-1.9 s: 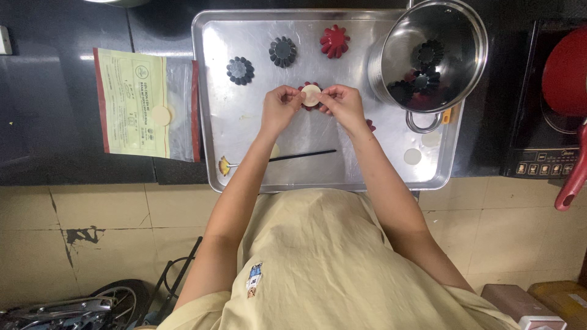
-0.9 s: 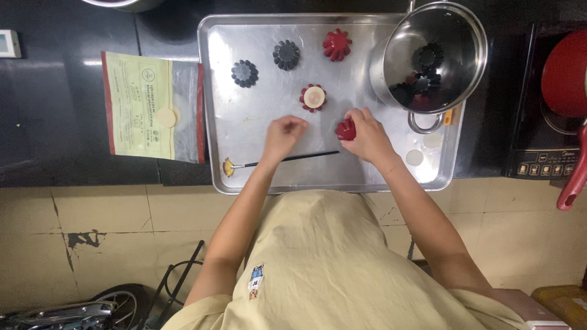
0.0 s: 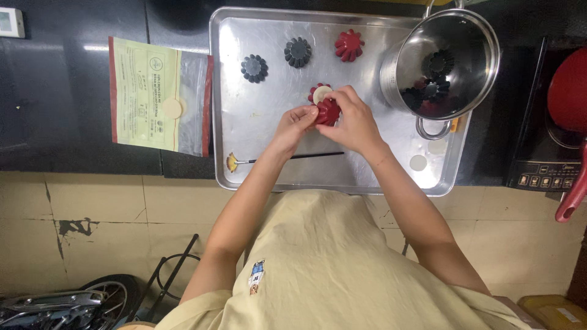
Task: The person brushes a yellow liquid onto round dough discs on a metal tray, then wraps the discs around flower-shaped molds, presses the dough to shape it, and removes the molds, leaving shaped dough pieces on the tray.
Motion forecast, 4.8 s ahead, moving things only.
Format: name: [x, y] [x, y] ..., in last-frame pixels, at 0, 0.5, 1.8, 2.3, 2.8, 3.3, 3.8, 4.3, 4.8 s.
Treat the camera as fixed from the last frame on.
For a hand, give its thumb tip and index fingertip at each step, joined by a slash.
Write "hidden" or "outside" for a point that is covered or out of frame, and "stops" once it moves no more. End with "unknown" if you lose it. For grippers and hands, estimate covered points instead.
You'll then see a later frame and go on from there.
red flower-shaped mold: [313, 94] hidden [333, 121] [351, 188] [359, 166] [349, 93] hidden hidden hidden
red flower-shaped mold: [327, 112] [320, 96] [332, 127] [345, 189] [346, 166] [340, 90] [340, 83] stops
dark flower-shaped mold: [412, 97] [412, 97] [412, 97] [412, 97] [412, 97] [418, 99] [377, 119] [324, 120] [322, 121]
left hand: [313, 110]/[319, 109] [280, 113]/[282, 111] [333, 147]/[329, 128] [349, 215]/[338, 184] [356, 189]/[346, 167] [364, 92]/[352, 81] [352, 122]/[365, 117] [325, 125]/[321, 108] [317, 133]/[314, 113]
right hand: [321, 126]/[327, 98] [319, 110]/[321, 83] [329, 144]/[339, 123] [354, 196]/[363, 186] [356, 184]/[371, 171] [436, 103]/[425, 82] [400, 120]/[403, 115] [365, 134]/[366, 123] [324, 133]/[327, 111]

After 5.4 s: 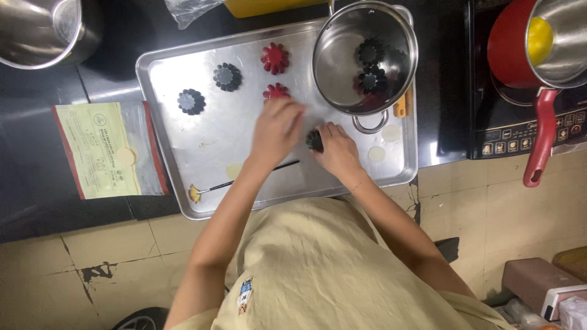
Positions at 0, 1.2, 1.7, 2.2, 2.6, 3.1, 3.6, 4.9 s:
dark flower-shaped mold: [316, 140] [238, 157] [217, 167] stops
dark flower-shaped mold: [370, 51] [370, 51] [370, 51] [370, 51] [243, 126] [231, 151] [211, 164] [211, 164]
round dough disc: [234, 171] [234, 171] [234, 171] [234, 171] [234, 173] [234, 174] [246, 143] [237, 143]
left hand: [300, 118]/[304, 107] [207, 155]/[205, 144] [199, 203]/[198, 201] [209, 187]/[205, 184] [213, 184]/[207, 180] [215, 184]/[211, 184] [227, 154]/[227, 155] [221, 148]/[221, 155]
right hand: [315, 152]/[318, 129] [262, 153]/[258, 128] [242, 193]/[242, 189] [220, 182]/[219, 177] [225, 154]/[217, 133] [231, 171]/[225, 149] [237, 152]/[237, 141] [229, 146]/[236, 143]

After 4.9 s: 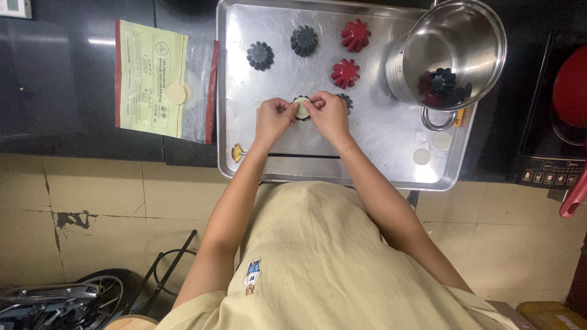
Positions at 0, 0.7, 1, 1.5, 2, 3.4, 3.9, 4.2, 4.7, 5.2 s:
dark flower-shaped mold: [345, 103] [345, 103] [345, 103] [345, 103] [345, 103] [297, 126] [292, 110] [291, 109] [292, 112] [312, 149]
dark flower-shaped mold: [301, 116] [301, 116] [301, 116] [301, 116] [301, 116] [301, 116] [301, 116] [303, 121] [306, 132] [310, 144]
left hand: [297, 104]/[293, 111] [296, 107]/[291, 113] [295, 108]/[292, 113] [295, 110]/[291, 114] [293, 109]/[290, 114] [292, 127]/[297, 128] [265, 120]/[269, 116] [261, 123]/[265, 120] [286, 126]/[276, 111] [306, 165]/[297, 148]
right hand: [305, 103]/[311, 103] [305, 105]/[311, 101] [304, 105]/[310, 102] [304, 107]/[311, 103] [320, 103]/[327, 93] [295, 139]/[297, 114] [296, 124]/[294, 100] [294, 123]/[292, 97] [288, 125]/[288, 100] [314, 160]/[320, 147]

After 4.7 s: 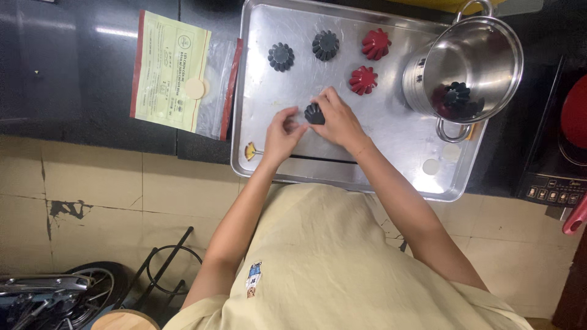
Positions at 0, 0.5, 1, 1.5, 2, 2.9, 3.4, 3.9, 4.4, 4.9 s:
dark flower-shaped mold: [315, 114] [339, 151] [349, 171] [324, 111] [318, 94] stops
dark flower-shaped mold: [332, 132] [341, 146] [358, 166] [332, 113] hidden hidden hidden hidden hidden hidden
black-handled fan brush: [303, 157] [303, 157] [303, 157] [303, 157] [351, 160] outside outside outside outside hidden
left hand: [307, 127]/[298, 112] [337, 166]/[328, 149] [353, 183]/[345, 166] [336, 115]/[332, 104] [379, 141]/[374, 130] [548, 128]/[568, 115] [516, 103]/[538, 87] [497, 176]/[495, 170] [357, 122]/[348, 125] [200, 102]/[187, 80]
right hand: [310, 127]/[313, 102] [344, 162]/[352, 150] [355, 180]/[369, 170] [346, 137]/[356, 123] [392, 170]/[392, 166] outside outside outside outside unknown

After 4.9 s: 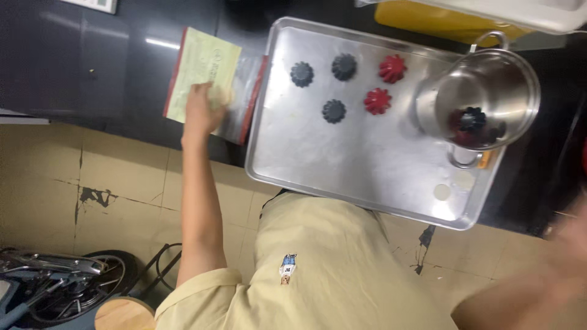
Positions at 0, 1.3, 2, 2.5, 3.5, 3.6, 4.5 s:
round dough disc: [218, 95] [328, 138] [326, 133] [325, 138] [324, 133] [320, 131] [329, 137]
round dough disc: hidden hidden hidden hidden [310, 142] [307, 140] [374, 141]
left hand: [223, 106]/[214, 86] [301, 155]/[307, 144] [305, 150]/[303, 141] [300, 156]/[299, 146] [297, 150]/[300, 140] [298, 150]/[300, 141] [302, 142]/[303, 142]

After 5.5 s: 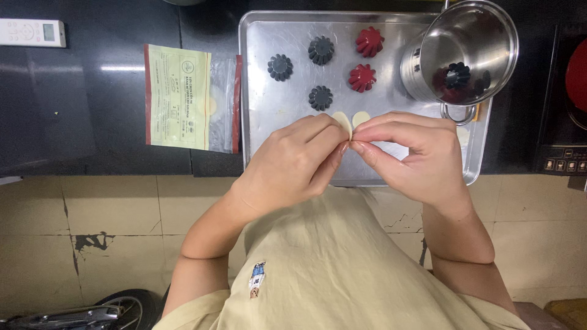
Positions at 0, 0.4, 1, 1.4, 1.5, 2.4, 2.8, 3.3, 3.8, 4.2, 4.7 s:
round dough disc: [342, 125] [345, 126] [345, 128] [349, 128] [348, 126] [345, 137] [342, 130] [342, 115] [354, 120] [322, 130] [348, 134]
round dough disc: hidden hidden hidden hidden hidden hidden hidden [352, 128] [365, 127] [395, 111] [348, 119]
left hand: [341, 150]/[340, 142] [342, 157]/[345, 143] [346, 153]/[339, 146] [346, 154]/[345, 146] [346, 153]/[346, 144] [347, 159]/[345, 150] [347, 149]/[346, 140] [350, 134]/[342, 129] [354, 138]/[351, 132] [319, 131]/[313, 137] [340, 130]/[340, 122]
right hand: [357, 142]/[358, 133] [360, 144]/[361, 134] [360, 145]/[361, 137] [360, 148]/[362, 138] [360, 147]/[361, 135] [362, 152]/[364, 144] [359, 142]/[360, 129] [360, 127]/[361, 121] [361, 125]/[361, 115] [406, 105]/[404, 96] [371, 133]/[371, 120]

